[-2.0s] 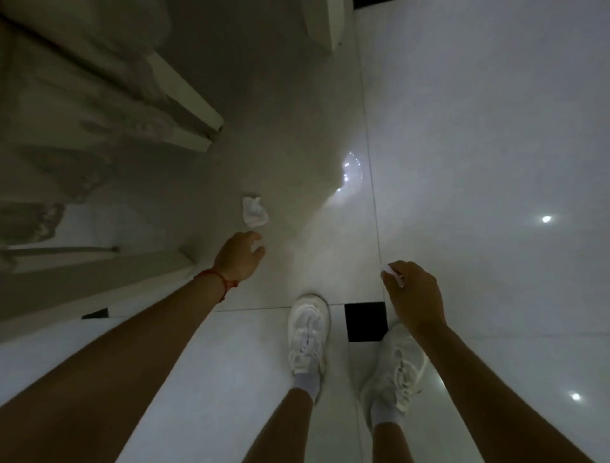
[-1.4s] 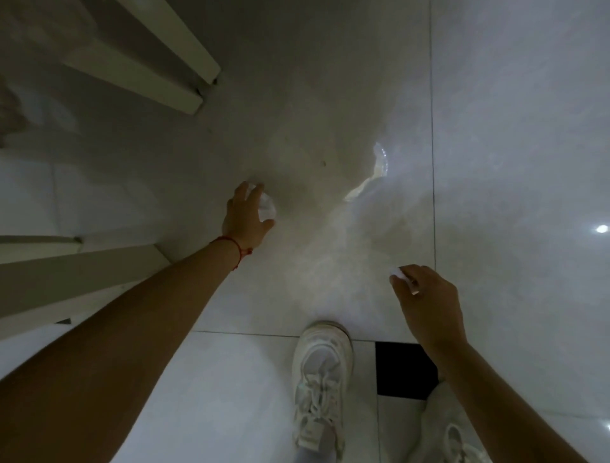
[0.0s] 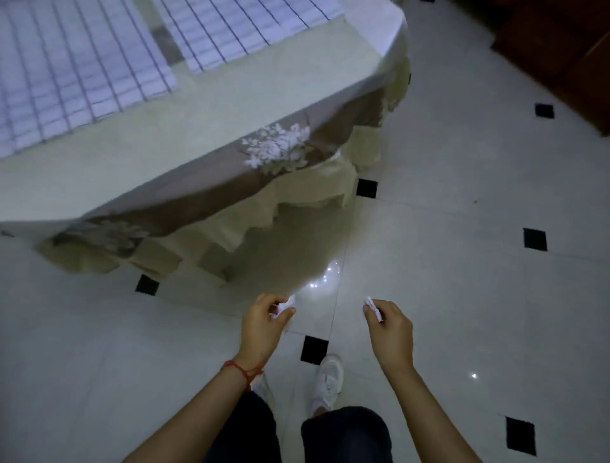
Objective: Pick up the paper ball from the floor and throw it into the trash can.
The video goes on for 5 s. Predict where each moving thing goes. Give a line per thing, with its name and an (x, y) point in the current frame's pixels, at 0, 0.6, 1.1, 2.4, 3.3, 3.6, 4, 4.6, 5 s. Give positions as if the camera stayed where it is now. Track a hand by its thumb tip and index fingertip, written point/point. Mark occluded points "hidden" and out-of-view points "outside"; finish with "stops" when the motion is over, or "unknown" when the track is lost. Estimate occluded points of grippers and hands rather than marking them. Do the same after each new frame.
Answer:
crumpled white paper ball: (285, 306) outside outside outside outside outside outside hidden hidden
small crumpled white paper: (373, 307) (120, 407) outside outside outside outside outside hidden hidden
left hand: (293, 308)/(290, 302) outside outside outside outside outside outside outside outside
right hand: (367, 305)/(361, 307) (63, 446)/outside outside outside outside outside outside outside outside

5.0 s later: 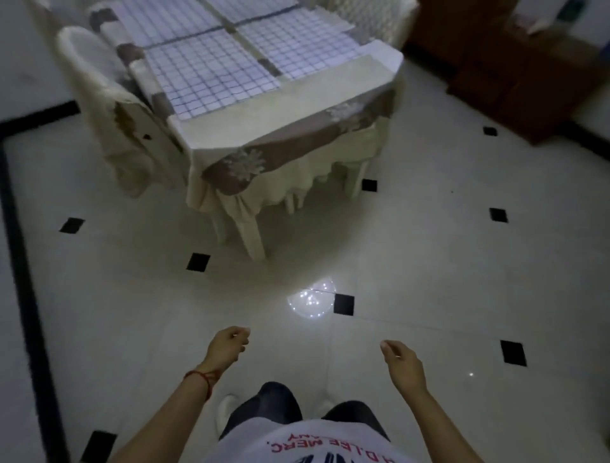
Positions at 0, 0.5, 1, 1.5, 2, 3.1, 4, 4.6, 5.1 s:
left hand: (248, 328)/(250, 332) (330, 259)/(326, 266) (402, 170)/(403, 173) (448, 124)/(444, 133) (439, 93)/(435, 103) (407, 38)/(407, 46) (366, 21)/(366, 24) (340, 78)/(339, 85) (326, 119)/(319, 122)
right hand: (383, 343)/(381, 344) (463, 311)/(457, 317) (504, 235)/(497, 242) (548, 164)/(540, 175) (532, 96)/(527, 103) (443, 13)/(441, 18) (370, 1)/(370, 6) (346, 63)/(346, 67) (335, 95)/(335, 98)

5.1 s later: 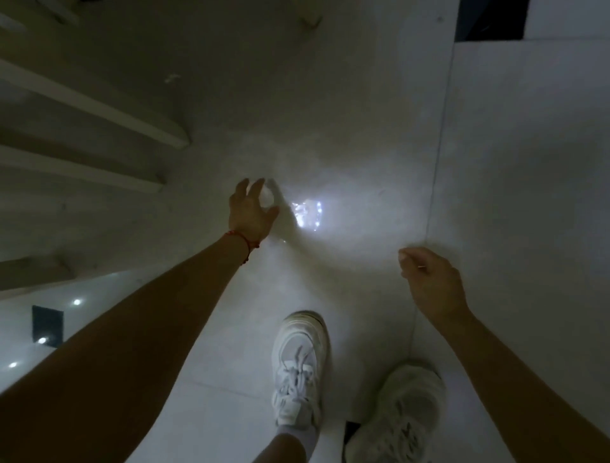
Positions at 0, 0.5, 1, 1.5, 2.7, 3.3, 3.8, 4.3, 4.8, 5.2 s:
crumpled white paper ball: (265, 196) (290, 234) (390, 350) hidden hidden hidden hidden hidden outside outside
left hand: (277, 209)/(261, 182) (289, 232)/(287, 239) (381, 354)/(398, 417) unknown
right hand: (401, 252)/(398, 251) (405, 258)/(400, 259) outside unknown

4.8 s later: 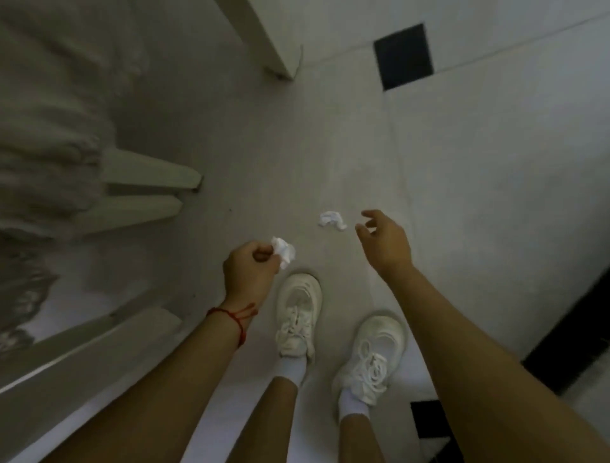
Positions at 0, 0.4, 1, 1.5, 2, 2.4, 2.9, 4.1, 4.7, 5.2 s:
crumpled white paper ball: (283, 252) (270, 274) (316, 261) hidden hidden hidden hidden hidden hidden hidden
small crumpled white paper: (332, 221) (327, 220) (415, 231) hidden hidden hidden hidden hidden hidden hidden
left hand: (281, 255)/(280, 255) (266, 279)/(265, 277) (312, 266)/(308, 261) unknown
right hand: (357, 223)/(363, 211) (331, 229)/(326, 217) (417, 229)/(413, 227) unknown

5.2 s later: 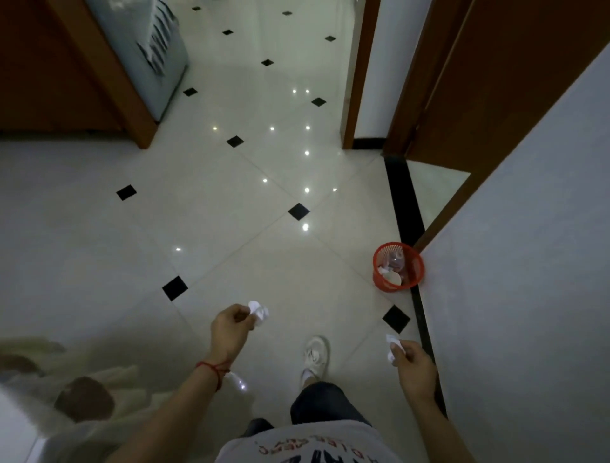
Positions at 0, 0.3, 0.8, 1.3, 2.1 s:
crumpled white paper ball: (258, 311) (275, 242) (339, 162) (386, 186) (390, 251)
small crumpled white paper: (394, 347) (392, 259) (411, 226) (403, 232) (399, 266)
left hand: (258, 315)/(255, 319) (273, 245)/(273, 245) (332, 163)/(334, 161) (384, 185)/(383, 183) (390, 248)/(389, 248)
right hand: (390, 345)/(386, 355) (388, 257)/(386, 267) (412, 224)/(403, 230) (407, 229)/(399, 231) (402, 263)/(399, 267)

